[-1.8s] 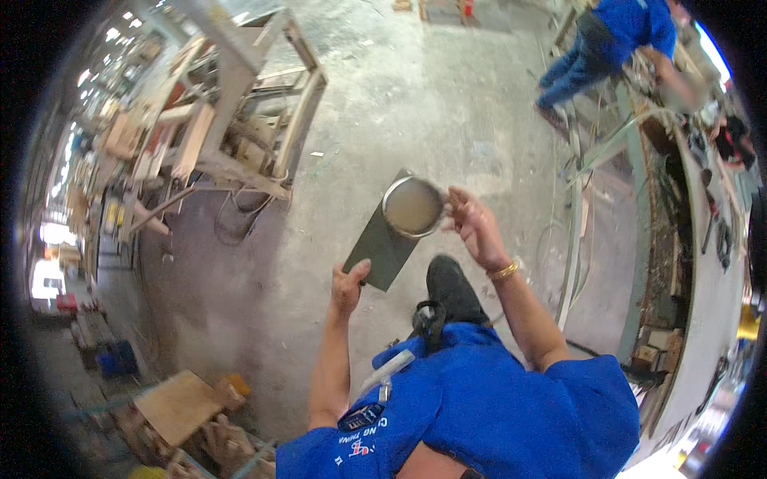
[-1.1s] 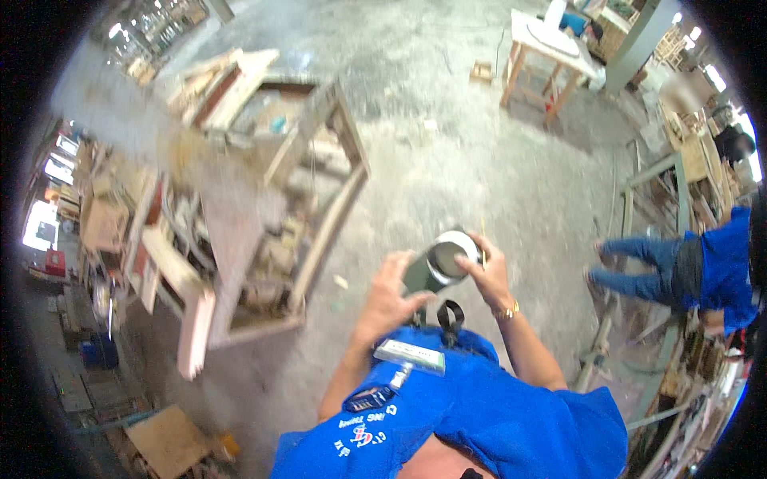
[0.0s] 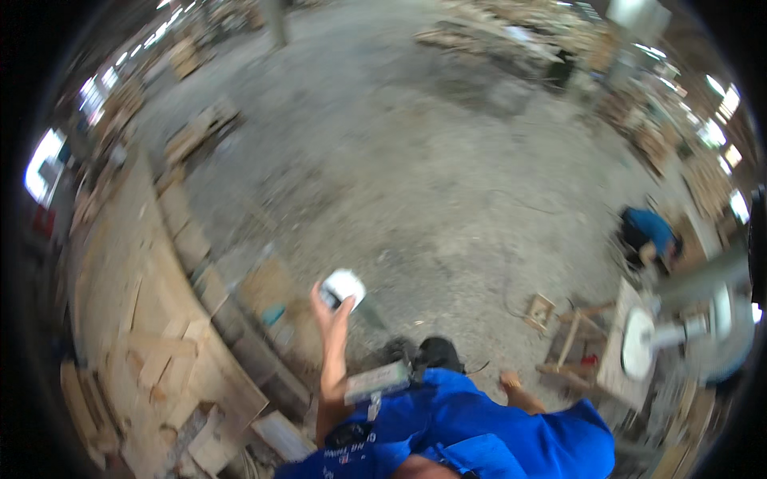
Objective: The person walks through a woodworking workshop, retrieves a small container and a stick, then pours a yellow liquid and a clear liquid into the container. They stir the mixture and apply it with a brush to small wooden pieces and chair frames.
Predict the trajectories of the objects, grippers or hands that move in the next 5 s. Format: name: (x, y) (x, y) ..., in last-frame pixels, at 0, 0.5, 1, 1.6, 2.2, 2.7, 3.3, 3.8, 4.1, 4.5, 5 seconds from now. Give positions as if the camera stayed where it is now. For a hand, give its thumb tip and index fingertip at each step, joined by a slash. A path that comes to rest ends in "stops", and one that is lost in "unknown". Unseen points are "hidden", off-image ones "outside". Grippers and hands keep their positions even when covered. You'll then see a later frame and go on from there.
small white cup on a flat green handle: (345, 293) (298, 127) (298, 81) (253, 65) (240, 48) (222, 49) (226, 33) (228, 24) (230, 19) (234, 18) (238, 17)
left hand: (351, 297)/(321, 282) (307, 134)/(279, 126) (291, 80)/(282, 79) (251, 67)/(250, 72) (239, 47)/(236, 50) (224, 45)/(222, 48) (230, 35)/(228, 39) (230, 32)/(227, 35) (229, 20)/(229, 21) (232, 27)/(231, 28) (238, 17)/(238, 18)
right hand: (492, 376)/(495, 374) (401, 169)/(400, 176) (307, 77)/(307, 81) (279, 48)/(279, 51) (302, 59)/(304, 63) (258, 21)/(258, 22) (258, 30)/(260, 31) (248, 26)/(249, 27) (253, 27)/(254, 28) (257, 12)/(258, 14) (262, 8)/(262, 9)

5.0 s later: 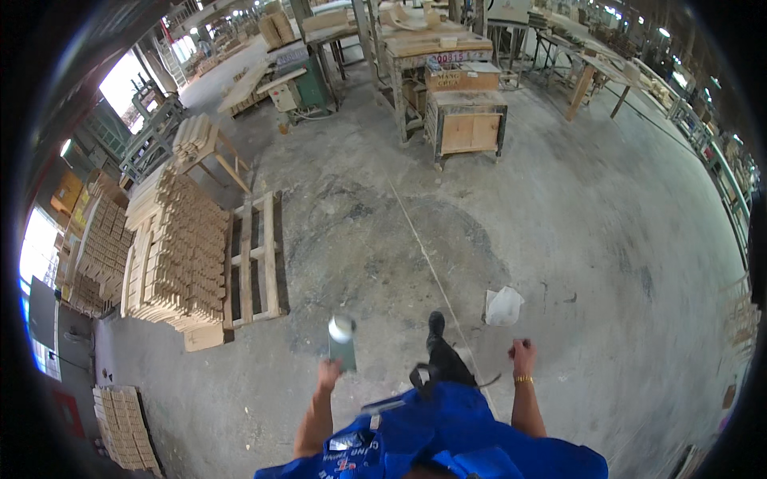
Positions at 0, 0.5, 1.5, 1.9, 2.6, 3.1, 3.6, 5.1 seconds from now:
small white cup on a flat green handle: (342, 339) (377, 122) (388, 53) (393, 47) (401, 39) (394, 40) (393, 42) (399, 52)
thin wooden stick: hidden (359, 142) (369, 52) (375, 44) (381, 40) (378, 44) (377, 48) (382, 59)
blue-ringed plastic bottle of yellow liquid: hidden hidden (437, 69) (440, 39) (425, 17) (410, 19) stops
left hand: (342, 357)/(345, 358) (376, 140)/(380, 144) (375, 53)/(375, 58) (379, 48)/(379, 51) (387, 42)/(388, 46) (386, 44)/(388, 47) (386, 46)/(388, 50) (391, 57)/(392, 62)
right hand: (513, 336)/(510, 339) (389, 155)/(387, 157) (435, 68)/(444, 67) (446, 33)/(454, 34) (432, 21)/(431, 12) (423, 12)/(414, 12) (414, 16)/(405, 17) (406, 20)/(420, 11)

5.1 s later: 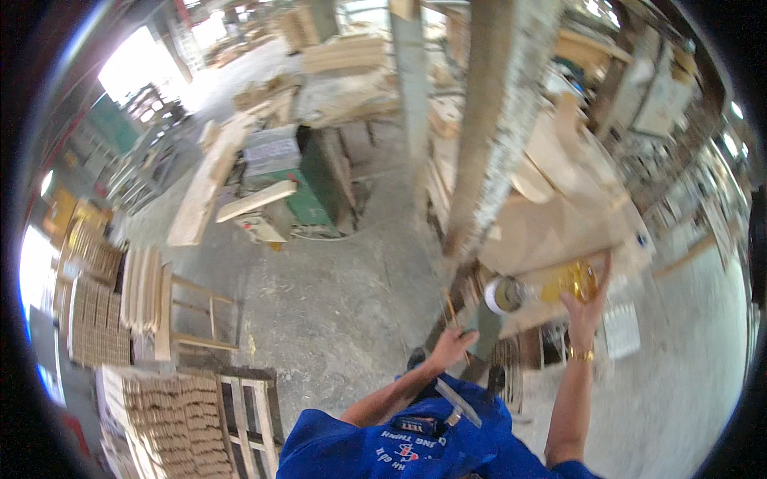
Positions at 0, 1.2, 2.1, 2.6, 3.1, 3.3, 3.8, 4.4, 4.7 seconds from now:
blue-ringed plastic bottle of yellow liquid: (558, 285) (551, 280) (548, 281) (545, 279) (546, 279) (549, 280) (579, 272) (603, 268) (607, 267)
right hand: (563, 291)/(609, 253) (549, 287)/(594, 256) (556, 278)/(597, 246) (555, 277)/(595, 245) (557, 278)/(596, 247) (561, 280)/(596, 248) (619, 263)/(646, 237) (655, 257)/(650, 237) (658, 255)/(655, 233)

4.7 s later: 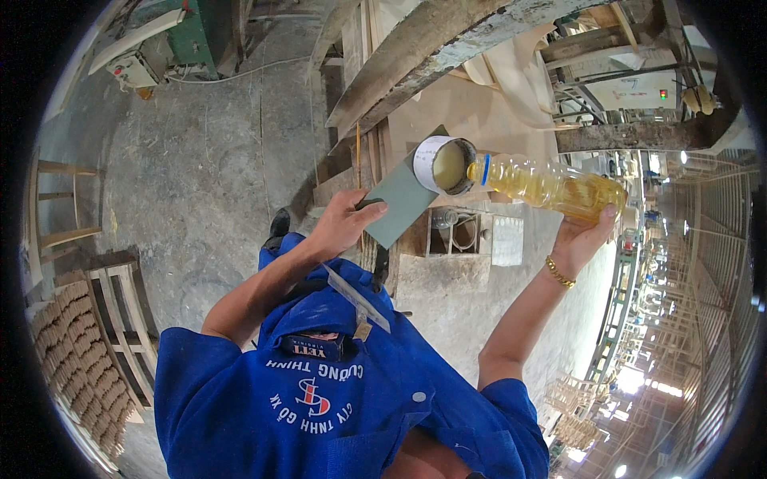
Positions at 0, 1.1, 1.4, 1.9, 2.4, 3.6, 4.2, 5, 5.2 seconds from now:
small white cup on a flat green handle: (425, 176) (421, 179) (427, 185) (425, 210) (402, 182) (378, 195) (363, 217) (426, 205) (427, 195)
thin wooden stick: (358, 166) (353, 169) (360, 154) (399, 155) (354, 147) (341, 228) (326, 248) (377, 192) (369, 184)
blue-ringed plastic bottle of yellow liquid: (548, 187) (538, 188) (515, 212) (465, 241) (484, 262) (450, 242) (444, 228) stops
green-ringed plastic bottle of clear liquid: hidden hidden hidden hidden hidden (443, 218) (438, 215) (562, 232) (556, 224)
left hand: (382, 208)/(380, 212) (378, 211)/(374, 212) (377, 210)/(369, 206) (387, 205)/(372, 198) (357, 179)/(357, 180) (349, 231)/(351, 225) (341, 262)/(342, 251) (386, 223)/(387, 222) (386, 213)/(387, 214)
right hand: (611, 207)/(607, 186) (600, 209)/(593, 186) (572, 228)/(562, 206) (508, 242)/(497, 232) (492, 285)/(479, 264) (437, 248)/(459, 238) (435, 225)/(432, 199) (545, 245)/(551, 219) (549, 249)/(561, 207)

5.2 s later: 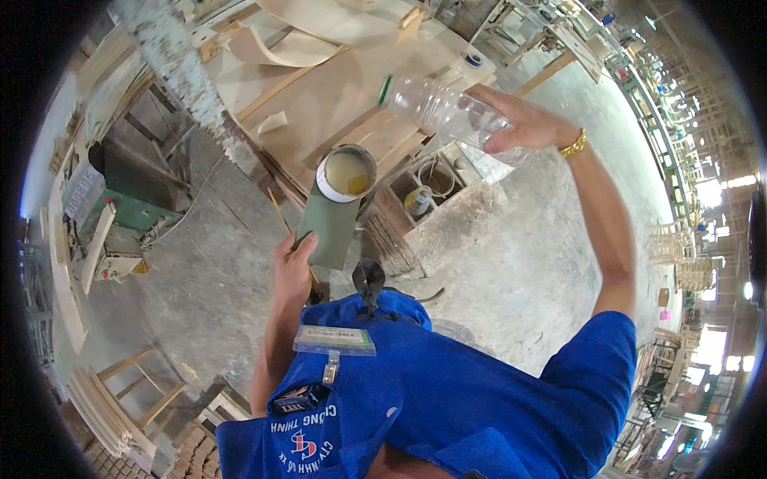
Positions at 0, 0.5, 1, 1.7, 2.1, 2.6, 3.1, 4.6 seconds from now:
small white cup on a flat green handle: (339, 192) (326, 198) (321, 195) (330, 197) (337, 196) (333, 197) (339, 197) (321, 234)
thin wooden stick: (285, 224) (276, 228) (272, 227) (273, 224) (279, 222) (275, 221) (280, 222) (283, 274)
green-ringed plastic bottle of clear liquid: (455, 117) (397, 136) (383, 131) (426, 140) (436, 145) (439, 142) (459, 154) (425, 188)
left hand: (314, 234)/(322, 232) (306, 240)/(315, 237) (303, 241)/(312, 241) (308, 243)/(316, 242) (315, 242)/(322, 241) (311, 240)/(320, 241) (315, 242)/(323, 242) (304, 279)/(308, 274)
right hand: (484, 144)/(464, 94) (443, 140)/(415, 102) (428, 133)/(397, 102) (468, 151)/(431, 114) (476, 155)/(438, 117) (488, 159)/(447, 112) (504, 176)/(462, 126) (420, 206)/(428, 179)

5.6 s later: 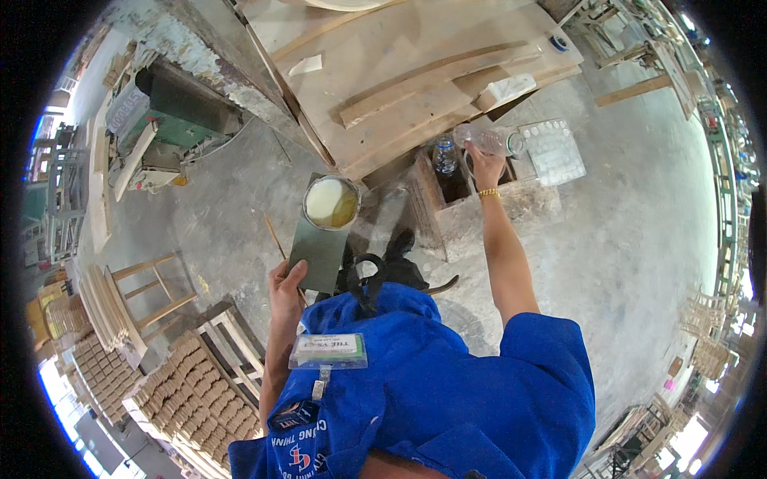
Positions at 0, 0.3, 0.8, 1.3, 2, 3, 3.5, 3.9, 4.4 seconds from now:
small white cup on a flat green handle: (327, 219) (337, 221) (346, 222) (337, 207) (503, 395) (633, 377) (657, 377) (665, 382) (678, 376)
thin wooden stick: (280, 247) (288, 247) (297, 249) (274, 218) (493, 335) (630, 413) (654, 404) (664, 402) (674, 396)
green-ringed plastic bottle of clear liquid: (488, 140) (476, 141) (458, 148) (457, 156) hidden hidden hidden hidden hidden
left hand: (303, 262)/(309, 256) (313, 264)/(322, 259) (320, 261)/(328, 254) (302, 248)/(310, 243) (477, 386)/(482, 379) (635, 368)/(631, 365) (662, 369)/(659, 366) (665, 373)/(663, 371) (678, 368)/(676, 366)
right hand: (469, 143)/(482, 134) (467, 154)/(470, 140) (468, 154)/(461, 137) (494, 210)/(482, 197) (485, 353)/(494, 338) (634, 403)/(634, 404) (655, 398)/(656, 399) (663, 396)/(665, 397) (675, 391)/(677, 390)

